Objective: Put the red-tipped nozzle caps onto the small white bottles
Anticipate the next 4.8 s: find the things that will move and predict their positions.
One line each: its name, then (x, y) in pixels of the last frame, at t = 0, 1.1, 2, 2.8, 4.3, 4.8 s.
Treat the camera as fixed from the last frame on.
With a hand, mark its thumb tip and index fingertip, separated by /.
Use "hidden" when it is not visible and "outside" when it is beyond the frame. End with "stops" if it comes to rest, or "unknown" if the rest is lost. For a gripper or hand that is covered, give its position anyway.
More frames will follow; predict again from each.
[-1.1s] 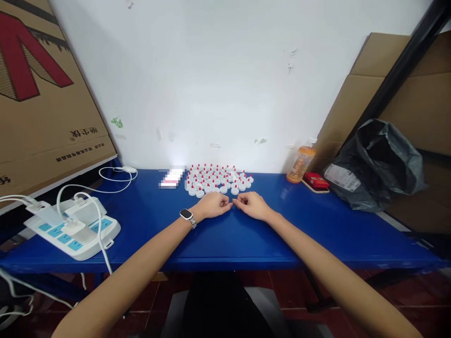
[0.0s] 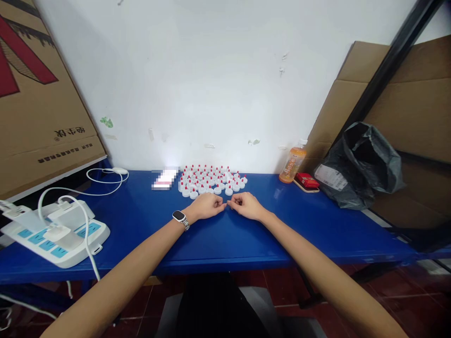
white nozzle cap: hidden hidden (237, 192) (229, 198) (233, 193) (233, 191)
left hand: (226, 206)/(216, 210) (227, 205)/(216, 211) (227, 204)/(216, 210) (228, 199)/(224, 200) (216, 175)/(213, 190) (216, 182)/(218, 182)
right hand: (229, 203)/(234, 210) (229, 202)/(233, 208) (232, 193)/(235, 192) (227, 205)/(226, 203) (228, 193)/(230, 194) (229, 192)/(228, 191)

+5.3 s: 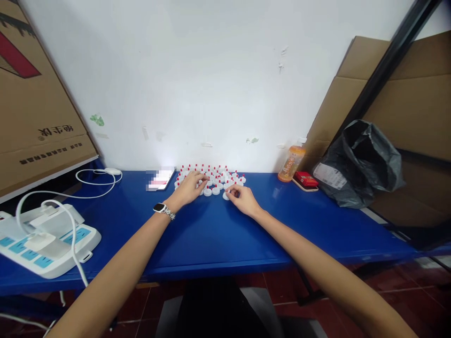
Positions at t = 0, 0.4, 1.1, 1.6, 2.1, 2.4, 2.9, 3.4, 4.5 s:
white nozzle cap: hidden hidden (220, 191) (222, 191) (231, 187) (215, 192) (208, 196) (208, 196) hidden
left hand: (207, 182)/(210, 182) (211, 189)/(211, 187) (218, 187)/(215, 191) (214, 178)/(210, 190) (215, 179)/(216, 176) (204, 176)/(207, 177) (194, 184)/(193, 187) (202, 189)/(198, 191) (220, 179)/(217, 188)
right hand: (227, 194)/(225, 194) (223, 190)/(221, 185) (216, 194)/(215, 189) (221, 195)/(220, 195) (227, 188)/(225, 187) (216, 194)/(215, 195) (210, 191)/(210, 192) (209, 191)/(210, 192) (223, 179)/(221, 182)

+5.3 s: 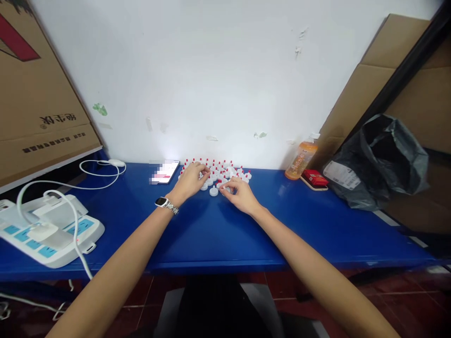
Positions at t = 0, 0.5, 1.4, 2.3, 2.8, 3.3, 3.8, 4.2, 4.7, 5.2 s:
white nozzle cap: hidden hidden (222, 191) (224, 191) (225, 187) (226, 187) (238, 183) (234, 183) (211, 194) (206, 193)
left hand: (209, 174)/(209, 176) (206, 181)/(205, 181) (220, 183)/(214, 191) (222, 180)/(217, 192) (223, 179)/(220, 190) (223, 179)/(218, 190) (207, 160)/(203, 176) (219, 171)/(219, 171) (198, 175)/(198, 178) (187, 175)/(186, 177)
right hand: (221, 189)/(219, 190) (221, 190)/(218, 186) (217, 195)/(218, 189) (222, 187)/(222, 193) (225, 180)/(225, 188) (222, 190)/(222, 187) (232, 184)/(229, 182) (229, 183)/(233, 177) (208, 193)/(206, 195) (207, 181)/(206, 181)

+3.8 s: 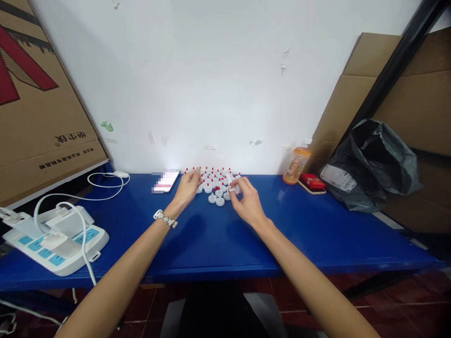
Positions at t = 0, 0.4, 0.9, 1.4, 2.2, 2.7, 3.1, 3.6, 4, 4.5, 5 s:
white nozzle cap: (235, 189) (232, 189) (210, 200) (206, 200) (206, 200) hidden hidden hidden hidden hidden hidden
white nozzle cap: hidden hidden hidden hidden (195, 188) (215, 190) (219, 190) (240, 187) (242, 190) (237, 195) (230, 196)
left hand: (205, 169)/(202, 184) (217, 178)/(218, 178) (198, 183)/(198, 186) (188, 183)/(187, 185) (193, 178)/(193, 183) (212, 180)/(208, 191) (217, 182)/(214, 192) (215, 173)/(212, 181) (217, 178)/(218, 180) (216, 197)/(216, 193) (207, 195)/(208, 194)
right hand: (229, 190)/(227, 188) (227, 189)/(230, 184) (208, 200)/(205, 201) (207, 188)/(206, 188) (201, 185)/(201, 187) (214, 190)/(213, 191) (215, 185)/(218, 201) (236, 190)/(236, 187) (239, 192)/(237, 190) (235, 195)/(235, 192) (233, 195)/(233, 191)

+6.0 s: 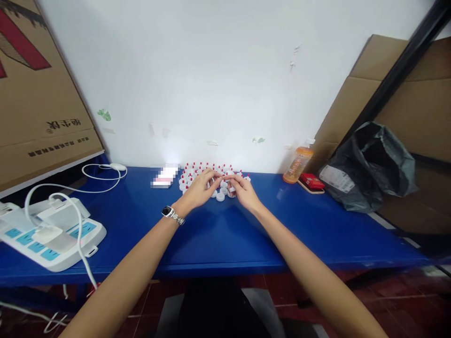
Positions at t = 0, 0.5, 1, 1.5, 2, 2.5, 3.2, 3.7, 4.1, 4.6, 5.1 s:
white nozzle cap: hidden hidden hidden hidden hidden hidden (211, 178) (227, 192) (231, 195) (229, 197) (231, 192)
left hand: (223, 179)/(223, 180) (234, 191)/(233, 195) (210, 162)/(209, 171) (218, 182)/(216, 185) (206, 192)/(207, 193) (201, 181)/(203, 179) (205, 178)/(205, 180) (225, 186)/(219, 193) (227, 190)/(224, 198) stops
right hand: (229, 177)/(225, 179) (231, 175)/(229, 178) (251, 174)/(245, 172) (234, 182)/(232, 185) (230, 191)/(229, 194) (223, 180)/(221, 180) (213, 172)/(214, 173) (227, 175)/(226, 184) (232, 176)/(226, 187) (224, 182)/(225, 193) (229, 180)/(231, 190)

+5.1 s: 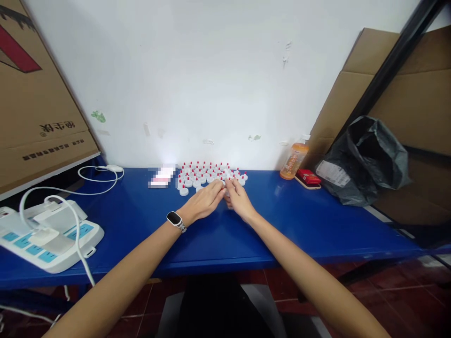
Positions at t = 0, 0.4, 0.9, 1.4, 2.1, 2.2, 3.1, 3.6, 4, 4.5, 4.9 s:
white nozzle cap: (226, 191) (228, 199) (242, 187) (234, 193) (225, 203) (227, 202) (219, 202) (223, 191) (220, 196) hidden hidden
white nozzle cap: hidden hidden hidden hidden hidden hidden hidden hidden (201, 179) (224, 195) (221, 192)
left hand: (224, 191)/(222, 196) (227, 196)/(226, 199) (216, 175)/(212, 182) (201, 178)/(200, 182) (206, 187)/(205, 191) (206, 186)/(205, 191) (221, 198)/(218, 201) (198, 178)/(199, 178) (200, 177)/(200, 179) (220, 194)/(219, 197) (216, 187)/(214, 196)
right hand: (224, 179)/(227, 189) (225, 180)/(227, 200) (237, 182)/(236, 185) (227, 194)/(226, 195) (215, 209)/(220, 204) (216, 207)/(220, 204) (219, 205)/(219, 201) (222, 195)/(222, 191) (221, 190)/(223, 191) (218, 198)/(218, 187) (218, 201)/(217, 192)

